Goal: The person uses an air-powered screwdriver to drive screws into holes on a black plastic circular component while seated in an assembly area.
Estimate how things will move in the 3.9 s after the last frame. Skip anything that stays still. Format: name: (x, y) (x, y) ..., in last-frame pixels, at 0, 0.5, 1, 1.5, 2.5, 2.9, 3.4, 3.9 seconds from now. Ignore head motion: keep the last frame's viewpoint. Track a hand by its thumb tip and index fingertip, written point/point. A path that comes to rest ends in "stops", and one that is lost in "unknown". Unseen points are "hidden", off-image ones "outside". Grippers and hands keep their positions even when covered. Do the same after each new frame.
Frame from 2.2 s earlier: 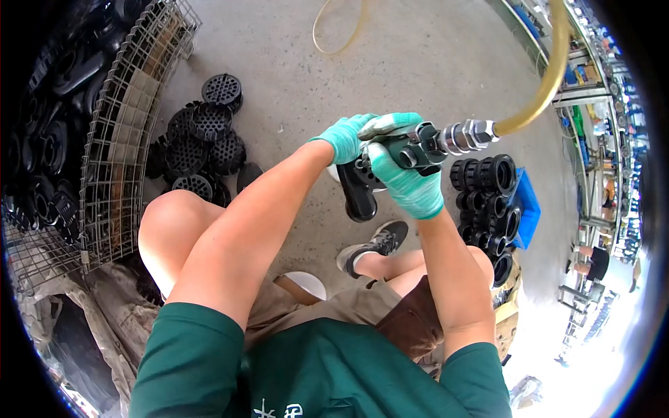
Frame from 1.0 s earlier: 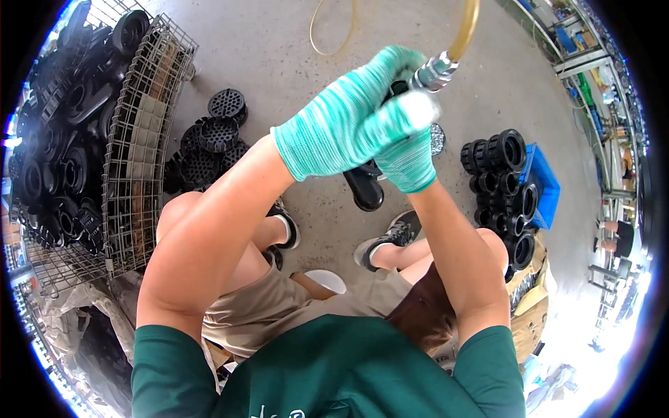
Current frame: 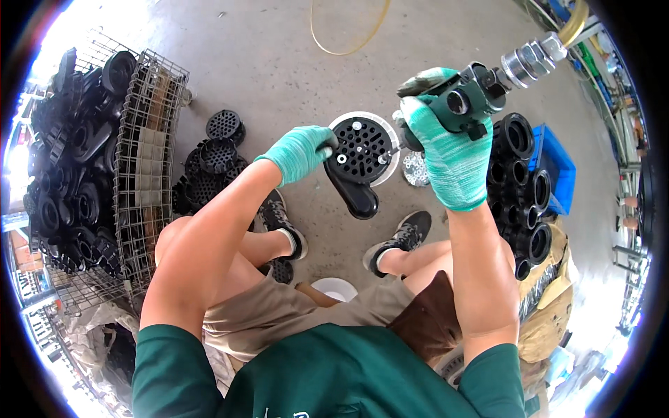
dark green pneumatic screwdriver: (460, 104) (456, 115) (461, 110) (433, 126) (420, 132) (433, 126) (402, 87) (378, 82)
left hand: (330, 151)/(335, 143) (339, 164)/(340, 157) (325, 162)/(325, 159) (307, 197)/(307, 190) (341, 168)/(344, 161) (332, 142)/(328, 136) (345, 172)/(347, 167) (348, 169)/(350, 164)
right hand: (409, 105)/(419, 80) (410, 120)/(422, 97) (418, 106)/(426, 91) (393, 126)/(400, 110) (384, 141)/(389, 116) (392, 136)/(397, 106) (365, 90)/(375, 69) (343, 94)/(345, 77)

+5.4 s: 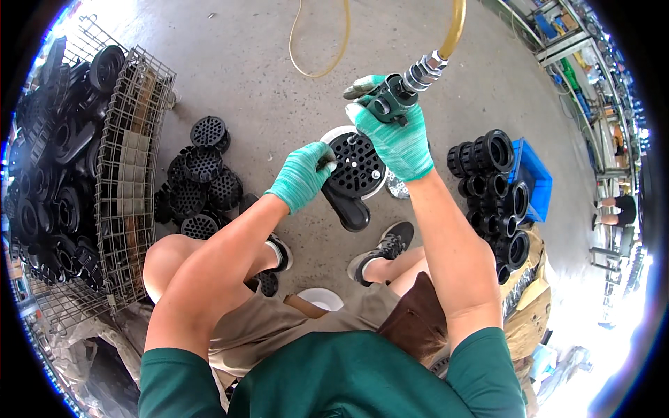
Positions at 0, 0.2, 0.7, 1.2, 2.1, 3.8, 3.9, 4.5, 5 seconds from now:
dark green pneumatic screwdriver: (390, 100) (406, 98) (475, 120) (418, 153) (395, 156) (381, 164) (382, 164) (386, 168) (381, 170)
small silver screw: hidden hidden (340, 160) (367, 165) hidden hidden hidden (349, 166) (350, 164)
left hand: (333, 165)/(332, 158) (334, 164)/(333, 156) (338, 153)/(339, 159) (365, 164)/(364, 155) (343, 145)/(366, 148) (351, 157)/(350, 163) (349, 158)/(350, 162) (350, 176)/(348, 163) (353, 171)/(349, 160)
right hand: (353, 111)/(357, 87) (365, 104)/(372, 81) (458, 103)/(459, 86) (393, 162)/(390, 141) (364, 170)/(371, 147) (354, 177)/(358, 157) (355, 177)/(360, 152) (362, 170)/(365, 154) (387, 146)/(373, 141)

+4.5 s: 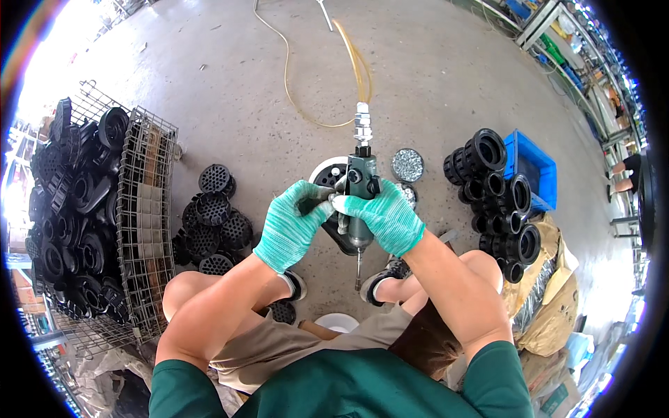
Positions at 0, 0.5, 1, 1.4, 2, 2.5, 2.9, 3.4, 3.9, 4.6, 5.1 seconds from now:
dark green pneumatic screwdriver: (361, 193) (354, 196) (349, 195) (351, 195) (446, 141) (427, 140) (419, 144) (400, 149) (387, 144) (399, 154) (435, 152)
small silver screw: (331, 196) (330, 195) (328, 193) (329, 194) (326, 212) (327, 213) (324, 207) (325, 202) (323, 201) (336, 212) (344, 205)
left hand: (332, 205)/(330, 194) (332, 201)/(330, 191) (329, 200)/(330, 190) (331, 200)/(329, 191) (327, 214)/(326, 208) (329, 217)/(327, 209) (323, 211)/(320, 202) (322, 209)/(325, 197) (319, 206)/(325, 194) (333, 219)/(332, 206) (354, 215)/(340, 202)
right hand: (338, 199)/(341, 184) (353, 174)/(343, 171) (355, 178)/(339, 173) (360, 176)/(341, 173) (447, 112)/(446, 106) (425, 115)/(433, 107) (419, 123)/(426, 112) (389, 132)/(399, 124) (369, 133)/(380, 122) (387, 141)/(397, 128) (440, 125)/(430, 129)

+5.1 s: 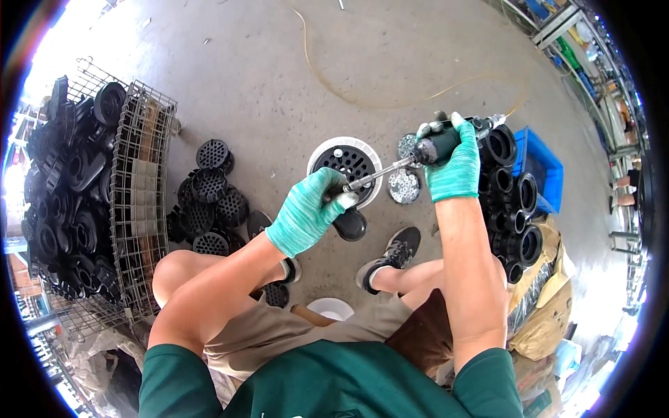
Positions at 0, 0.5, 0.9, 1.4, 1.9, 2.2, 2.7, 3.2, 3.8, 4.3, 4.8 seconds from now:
dark green pneumatic screwdriver: (446, 141) (443, 139) (445, 139) (457, 130) (455, 133) (457, 133) (456, 134) (456, 134) (454, 134) (428, 131) (416, 135)
small silver screw: (346, 189) (340, 191) (339, 196) (309, 173) (313, 167) (311, 165) (313, 167) (313, 165) (312, 166) (325, 180) (325, 185)
left hand: (356, 200)/(342, 185) (348, 203)/(334, 190) (341, 207)/(337, 190) (308, 180)/(302, 170) (315, 175)/(310, 167) (312, 173)/(308, 165) (314, 175)/(309, 165) (314, 174)/(309, 166) (314, 175)/(309, 165) (326, 187)/(322, 175) (327, 194)/(322, 179)
right hand: (454, 113)/(443, 116) (446, 114)/(438, 117) (447, 113)/(441, 117) (457, 102)/(456, 104) stops

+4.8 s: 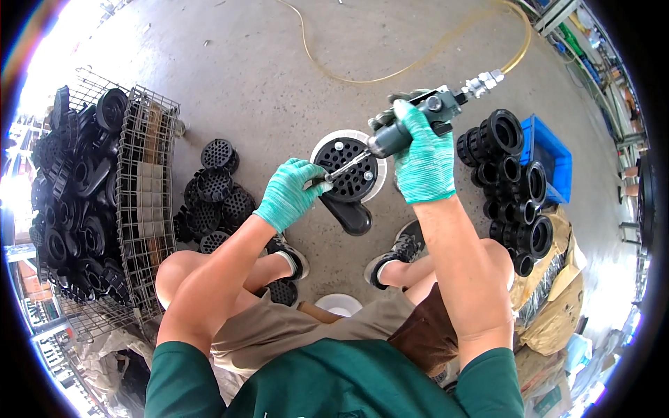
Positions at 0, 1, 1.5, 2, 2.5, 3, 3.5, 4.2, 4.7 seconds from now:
dark green pneumatic screwdriver: (415, 123) (376, 144) (345, 162) (343, 160) (345, 165) (350, 159) (346, 159) stops
left hand: (330, 188)/(324, 173) (328, 193)/(325, 178) (330, 171)/(334, 160) (342, 194)/(335, 165) (342, 195)/(335, 163) (341, 197)/(333, 164) (341, 197)/(333, 163) (340, 189)/(335, 167) (339, 189)/(334, 165)
right hand: (401, 104)/(413, 97) (341, 153)/(343, 132) (312, 172)/(310, 154) (311, 172)/(307, 151) (312, 180)/(312, 156) (319, 174)/(319, 149) (316, 175)/(316, 151) stops

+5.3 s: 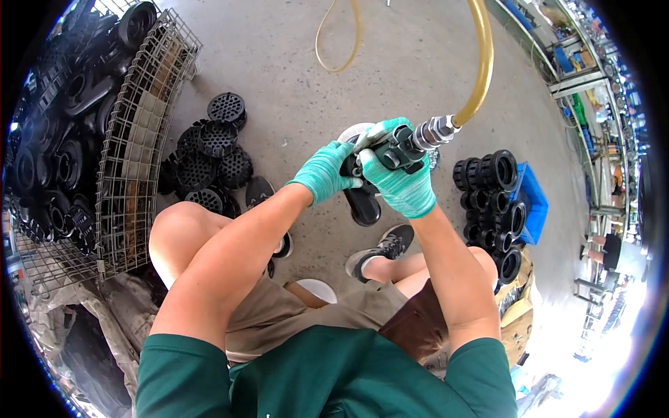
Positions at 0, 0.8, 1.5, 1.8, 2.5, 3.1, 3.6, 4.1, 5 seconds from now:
dark green pneumatic screwdriver: (397, 152) (403, 150) (400, 151) (399, 151) (404, 152) (396, 151) (396, 147) (456, 119) (433, 105)
left hand: (356, 176)/(354, 156) (358, 181)/(353, 156) (359, 180)/(354, 156) (358, 181)/(355, 157) (360, 180)/(359, 153) (358, 161)/(365, 146) (359, 182)/(362, 144) (356, 177)/(359, 164) (356, 177)/(358, 164)
right hand: (362, 156)/(368, 138) (368, 156)/(377, 135) (364, 157)/(370, 137) (363, 155)/(368, 137) (366, 157)/(372, 136) (362, 156)/(368, 138) (361, 155)/(366, 133) (421, 112)/(432, 95) (399, 107)/(407, 97)

